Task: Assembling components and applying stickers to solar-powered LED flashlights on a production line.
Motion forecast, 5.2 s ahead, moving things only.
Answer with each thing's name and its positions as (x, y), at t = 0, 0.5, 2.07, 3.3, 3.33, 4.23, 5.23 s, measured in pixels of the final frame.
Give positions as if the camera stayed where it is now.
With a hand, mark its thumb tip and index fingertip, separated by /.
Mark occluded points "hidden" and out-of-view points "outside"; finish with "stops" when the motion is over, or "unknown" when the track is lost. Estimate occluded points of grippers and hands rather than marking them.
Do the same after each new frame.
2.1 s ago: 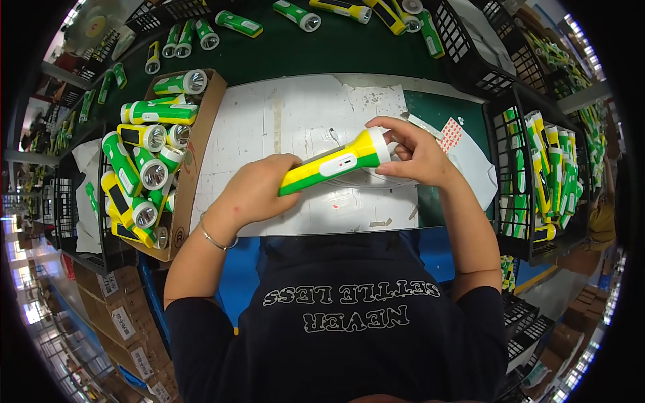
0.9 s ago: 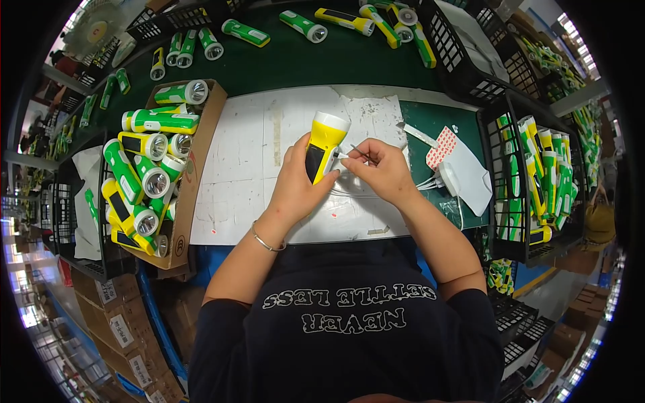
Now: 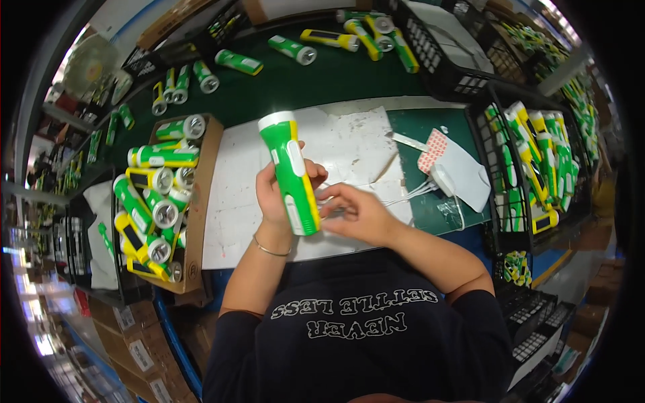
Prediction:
green and yellow solar flashlight: (291, 175) (522, 129) hidden hidden hidden hidden hidden
green and yellow solar flashlight: hidden hidden (319, 186) (310, 190) (309, 191) (321, 197) (329, 203)
white charging cable: (398, 199) (398, 199) (391, 202) (357, 202) stops
left hand: (270, 162)/(302, 144) (289, 160)/(307, 143) (307, 161)/(328, 166) (297, 164)/(319, 163) (298, 165)/(320, 164) (283, 223)/(279, 193) (285, 230)/(273, 205)
right hand: (322, 229)/(320, 207) (519, 154)/(529, 159) (349, 214)/(346, 211) (337, 177)/(361, 183) (338, 175)/(363, 183) (372, 211)/(358, 163) (391, 209)/(376, 186)

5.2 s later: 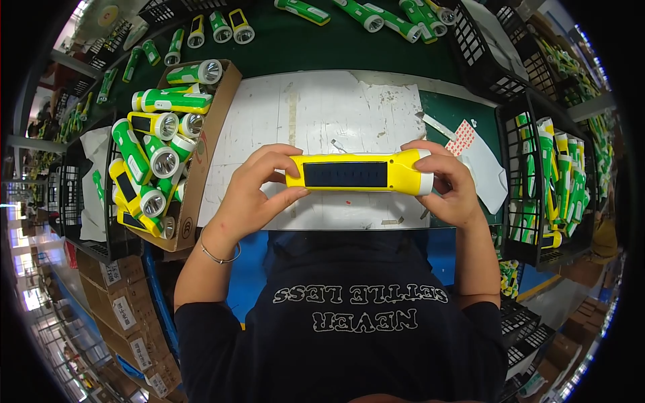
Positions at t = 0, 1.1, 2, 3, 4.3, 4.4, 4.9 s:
green and yellow solar flashlight: (358, 173) (326, 212) (327, 217) (329, 214) (322, 215) stops
white utility knife: (437, 126) (433, 125) (385, 197) (362, 206) (355, 203) stops
left hand: (303, 195)/(295, 164) (328, 171)/(344, 166) (342, 200)/(342, 170) (344, 215)/(323, 155) (333, 202)/(313, 156) (332, 200)/(316, 159) (333, 204)/(325, 174)
right hand: (419, 193)/(413, 165) (435, 132)/(440, 127) (389, 203)/(382, 196) (359, 219)/(358, 201) (357, 215)/(359, 206) (357, 216)/(360, 208) unknown

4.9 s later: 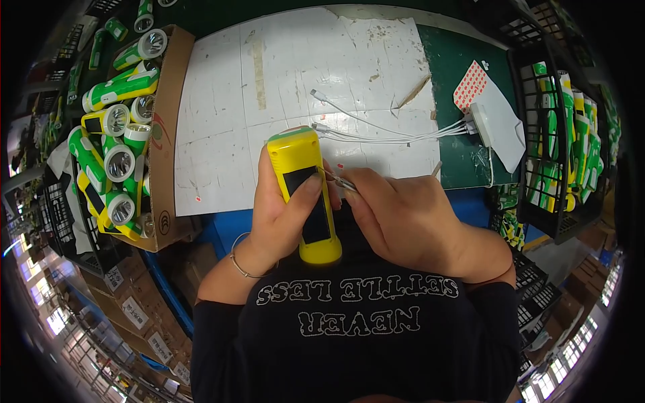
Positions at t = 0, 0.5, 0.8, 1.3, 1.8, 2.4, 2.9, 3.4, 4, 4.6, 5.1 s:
green and yellow solar flashlight: (306, 196) (308, 195) (309, 194) (326, 190) (331, 187) (324, 193) (312, 194) stops
white utility knife: (348, 181) (348, 183) (363, 179) (369, 163) (369, 159) (369, 146) (363, 186) (363, 183) (361, 182) (352, 182) (355, 185)
left hand: (319, 180)/(305, 138) (323, 179)/(306, 137) (320, 179)/(310, 140) (336, 204)/(308, 126) (337, 195)/(311, 119) (330, 201)/(317, 123) (326, 196)/(309, 126) (328, 198)/(312, 127) (325, 193)/(307, 127) (319, 189)/(302, 131) (321, 190)/(308, 133)

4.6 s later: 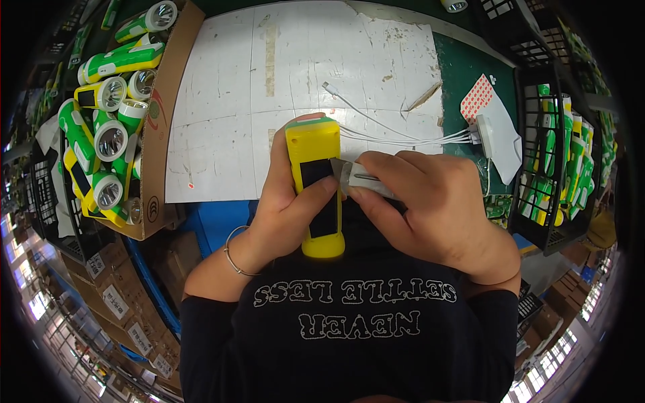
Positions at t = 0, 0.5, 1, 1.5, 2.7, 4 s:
white utility knife: (367, 180) (369, 184) (369, 183) (372, 182) (372, 186) (408, 80)
left hand: (328, 185)/(315, 123) (330, 186)/(321, 126) (331, 186)/(320, 126) (332, 187)/(319, 125) (316, 177)/(319, 126) (266, 127)/(310, 115)
right hand: (363, 198)/(380, 177) (368, 201)/(381, 176) (371, 202)/(379, 173) (376, 200)/(379, 171) (378, 207)/(380, 173) (394, 81)/(398, 62)

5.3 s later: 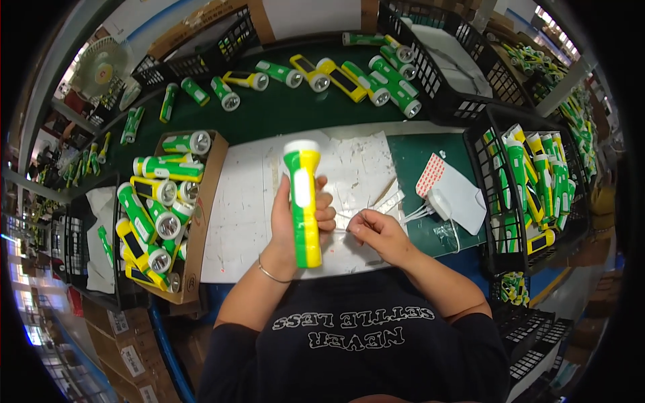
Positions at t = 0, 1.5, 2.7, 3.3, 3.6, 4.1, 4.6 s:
green and yellow solar flashlight: (304, 204) (312, 202) (279, 189) (281, 194) (283, 185) (298, 186) (318, 182)
white charging cable: (388, 224) (346, 229) stops
white utility knife: (388, 204) (388, 204) (383, 198) (381, 203) (384, 204) (379, 199) (335, 249)
left hand: (285, 176)/(321, 179) (327, 206)/(317, 179) (291, 191)/(286, 169) (299, 195)/(287, 172) (282, 178)/(289, 160) (321, 233)/(309, 182) (324, 247)/(307, 199)
right hand: (351, 229)/(348, 231) (321, 250)/(320, 231) (376, 208)/(370, 197) (392, 215)/(389, 206) (387, 213)/(386, 204) (373, 210)/(385, 202) (364, 254)/(353, 244)

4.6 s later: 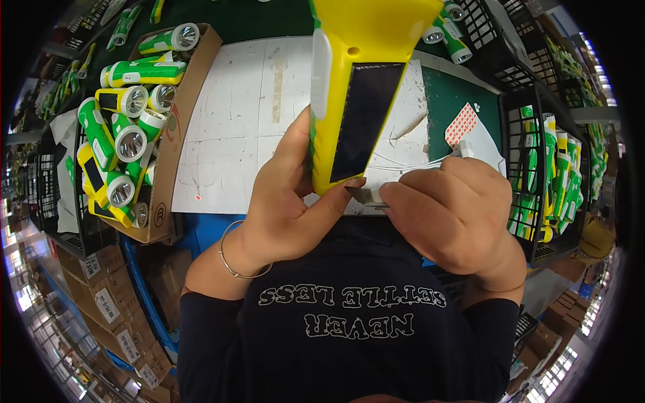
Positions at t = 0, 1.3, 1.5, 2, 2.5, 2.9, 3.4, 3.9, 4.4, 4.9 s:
green and yellow solar flashlight: (360, 91) (392, 96) (370, 93) (347, 90) (379, 102) (393, 107) (379, 102) (351, 103) (360, 108) (358, 113)
white utility knife: (375, 195) (394, 214) (401, 206) (409, 153) (370, 199) (370, 198) (374, 200) (424, 107) stops
left hand: (352, 187)/(338, 113) (350, 192)/(346, 118) (347, 188)/(340, 118) (341, 190)/(332, 121) (343, 199)/(333, 120) (342, 197)/(336, 124) (348, 195)/(331, 117) (367, 191)/(359, 128) (365, 194)/(351, 150) (345, 164)/(368, 138)
right hand: (406, 207)/(399, 193) (433, 227)/(420, 206) (434, 211)/(433, 199) (421, 161)/(420, 148) (409, 210)/(398, 191) (413, 212)/(397, 192) (420, 210)/(404, 191) (375, 121)/(356, 103) (355, 138)/(341, 107) (371, 136)/(351, 121)

